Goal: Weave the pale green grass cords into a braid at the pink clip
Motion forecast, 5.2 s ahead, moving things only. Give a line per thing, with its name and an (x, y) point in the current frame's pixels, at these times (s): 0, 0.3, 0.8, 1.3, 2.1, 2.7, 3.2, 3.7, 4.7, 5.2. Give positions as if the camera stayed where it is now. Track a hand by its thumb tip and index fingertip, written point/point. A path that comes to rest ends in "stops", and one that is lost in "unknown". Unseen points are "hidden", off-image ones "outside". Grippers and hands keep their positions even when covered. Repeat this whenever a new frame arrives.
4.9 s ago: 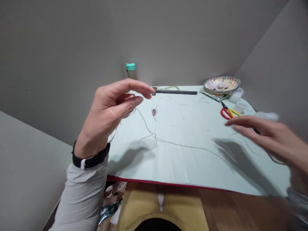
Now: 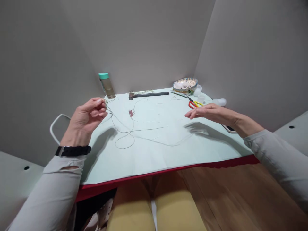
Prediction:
long pale green grass cord: (132, 136) (131, 136) (132, 137) (133, 137) (128, 121) (131, 121) (132, 119) (147, 106) (153, 124) (147, 116)
left hand: (104, 105)/(99, 100) (112, 105)/(109, 103) (113, 107)/(111, 105) (113, 108)/(111, 105) (131, 114)/(132, 115) (131, 113)/(132, 116) (132, 112)/(128, 115) (124, 117)/(125, 120) (134, 109)/(134, 106) (144, 116)/(141, 123)
right hand: (195, 111)/(191, 119) (182, 117)/(182, 119) (183, 117)/(184, 118) (191, 115)/(191, 113) (128, 113)/(124, 118) (129, 114)/(134, 122) (132, 115)/(136, 123) (150, 103)/(155, 110) (160, 114)/(163, 121) (152, 113)/(154, 119)

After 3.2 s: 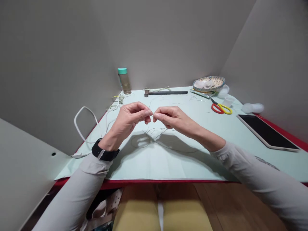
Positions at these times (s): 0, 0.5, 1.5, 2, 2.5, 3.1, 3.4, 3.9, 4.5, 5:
long pale green grass cord: (153, 119) (170, 106) (174, 126) (167, 116) (169, 127) (173, 117) (174, 115) (170, 125) (177, 125) (173, 125)
left hand: (155, 111)/(149, 114) (143, 115)/(143, 119) (155, 108)/(154, 104) (164, 117)/(160, 123) (179, 120)/(175, 124) (174, 116)/(171, 126) (172, 113)/(170, 123) (171, 113)/(172, 122) (176, 116)/(176, 125) (179, 121)/(176, 117)
right hand: (153, 114)/(155, 123) (175, 103)/(180, 111) (185, 116)/(186, 124) (173, 114)/(173, 120) (169, 118)/(170, 126) (178, 115)/(174, 111) (185, 110)/(184, 115) (181, 116)/(179, 109) (178, 116)/(179, 116) (178, 118)/(178, 120)

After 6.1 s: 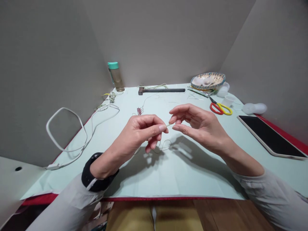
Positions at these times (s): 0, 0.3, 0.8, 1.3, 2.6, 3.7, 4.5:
long pale green grass cord: (168, 126) (171, 129) (172, 131) (173, 131) (167, 132) (202, 105) (191, 112)
left hand: (169, 126)/(167, 134) (169, 128)/(169, 136) (171, 128)/(171, 138) (172, 130)/(172, 137) (172, 130)/(167, 137) (124, 115)/(123, 120) (112, 112)/(110, 117)
right hand: (171, 126)/(170, 115) (173, 124)/(173, 119) (172, 132)/(171, 131) (174, 128)/(175, 133) (168, 131)/(169, 134) unknown

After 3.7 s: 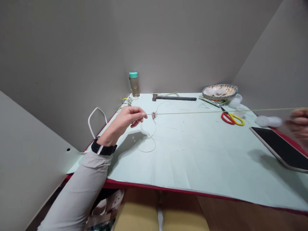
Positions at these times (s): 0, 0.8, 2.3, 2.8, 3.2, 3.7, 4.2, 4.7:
long pale green grass cord: (217, 112) (206, 118) (184, 144) (185, 143) (190, 141) (203, 163) (194, 176) (198, 168)
pale green grass cord with pink clip: (151, 136) (151, 136) (151, 136) (151, 136) (151, 136) (147, 142) (163, 150) (157, 148)
left hand: (149, 115)/(147, 119) (140, 113)/(138, 116) unknown

